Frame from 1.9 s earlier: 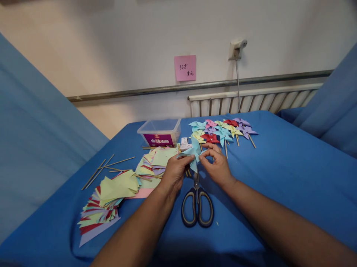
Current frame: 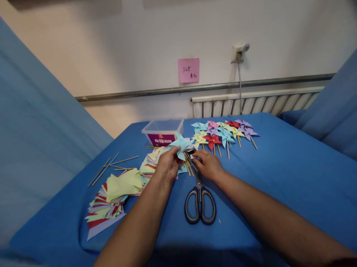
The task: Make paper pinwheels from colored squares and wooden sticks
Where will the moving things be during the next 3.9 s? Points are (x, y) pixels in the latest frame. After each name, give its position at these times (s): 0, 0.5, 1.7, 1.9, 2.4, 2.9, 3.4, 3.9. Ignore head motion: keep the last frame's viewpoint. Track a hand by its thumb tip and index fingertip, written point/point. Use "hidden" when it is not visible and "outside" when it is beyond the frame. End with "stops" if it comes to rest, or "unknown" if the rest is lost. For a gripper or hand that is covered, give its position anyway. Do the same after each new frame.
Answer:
small metal thumbtack: hidden hidden (195, 157) (200, 170) (203, 170) (203, 171) hidden hidden
left hand: (182, 148)/(181, 146) (182, 148)/(181, 146) (184, 149)/(184, 147) (187, 149)/(188, 148) (189, 150)/(189, 149) stops
right hand: (195, 159)/(191, 157) (198, 158)/(193, 159) (196, 158)/(196, 160) (203, 171)/(200, 171) (207, 169)/(204, 170) (207, 171)/(207, 174) stops

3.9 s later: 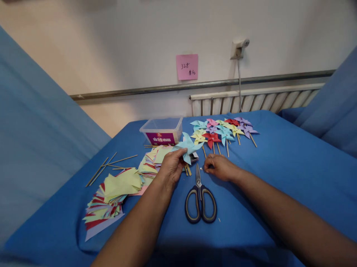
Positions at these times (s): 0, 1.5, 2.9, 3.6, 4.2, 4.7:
light blue paper pinwheel: (187, 147) (194, 149) (199, 150) stops
left hand: (189, 149)/(189, 148) (192, 152)/(191, 152) (202, 156)/(198, 159) (203, 156)/(200, 158) (202, 155)/(200, 155) (203, 156)/(199, 160)
right hand: (207, 171)/(206, 172) (210, 170)/(207, 173) (204, 156)/(204, 158) stops

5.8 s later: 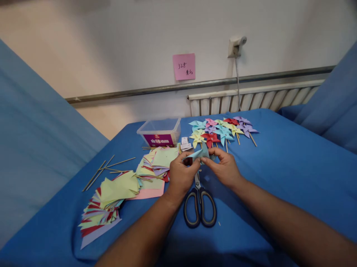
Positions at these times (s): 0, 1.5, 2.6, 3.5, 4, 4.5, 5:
light blue paper pinwheel: (200, 154) (207, 152) (175, 144) (169, 142) (183, 146) (187, 148) (192, 147)
wooden stick: hidden hidden (185, 165) (191, 168) (195, 181) (197, 180) (197, 177)
left hand: (201, 159)/(198, 160) (203, 164)/(208, 155) (177, 146)/(172, 148) (172, 146)/(167, 146) (185, 149)/(181, 147) (187, 151)/(184, 153) (194, 154)/(188, 155)
right hand: (202, 158)/(204, 157) (205, 154)/(208, 158) (189, 171)/(189, 168) (190, 176)/(186, 168) (184, 168)/(188, 170) (193, 160)/(191, 165) (193, 158)/(194, 163)

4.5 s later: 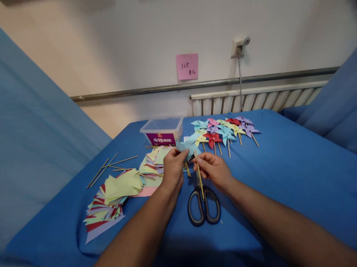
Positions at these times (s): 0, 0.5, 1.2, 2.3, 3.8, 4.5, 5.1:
light blue paper pinwheel: (190, 147) (195, 145) (197, 146) stops
wooden stick: (200, 178) (200, 175) (198, 173) (198, 174) (200, 174) (202, 171) (199, 172)
left hand: (190, 150)/(187, 151) (197, 153)/(191, 153) (196, 153)/(190, 155) (196, 154)/(191, 156) (198, 153)/(193, 152) (199, 153)/(194, 151) (195, 148)/(195, 149)
right hand: (196, 158)/(194, 163) (196, 156)/(197, 161) (196, 157)/(197, 162) (195, 158)/(198, 163) (197, 155)/(199, 163) (198, 154)/(202, 160) (196, 156)/(197, 160)

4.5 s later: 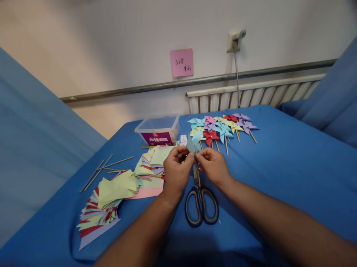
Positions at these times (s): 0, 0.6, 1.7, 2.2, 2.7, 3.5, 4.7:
light blue paper pinwheel: (194, 144) (194, 147) (196, 153) (193, 154) stops
wooden stick: (198, 171) (195, 172) (194, 179) (188, 178) (186, 176) (186, 181) hidden
left hand: (195, 153)/(190, 151) (190, 147)/(190, 148) (196, 153)/(195, 151) (197, 154)/(194, 155) (197, 156)/(196, 158) (197, 154)/(194, 155) (196, 154)/(187, 148)
right hand: (194, 154)/(198, 160) (192, 156)/(192, 159) (201, 146)/(201, 154) (201, 151)/(195, 148) (200, 153)/(195, 149) (203, 149)/(199, 147) (200, 149)/(200, 150)

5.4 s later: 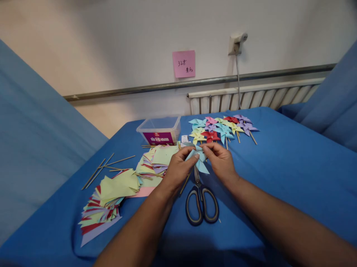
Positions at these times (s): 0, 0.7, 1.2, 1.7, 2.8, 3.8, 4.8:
light blue paper pinwheel: (197, 157) (198, 157) (193, 150) (195, 151) (198, 154) (196, 155) (195, 157)
wooden stick: (186, 180) (187, 178) (187, 176) (188, 176) (197, 179) (194, 179) (189, 183)
left hand: (202, 155)/(201, 151) (202, 156)/(195, 152) (193, 151)/(186, 149) (195, 153)/(188, 153) (201, 153)/(199, 154) (198, 155)/(197, 153) (201, 157)/(195, 159)
right hand: (203, 148)/(200, 148) (203, 148)/(203, 150) (191, 160)/(197, 151) (195, 155)/(196, 155) (199, 152)/(199, 147) (203, 148)/(203, 153) (200, 154)/(194, 151)

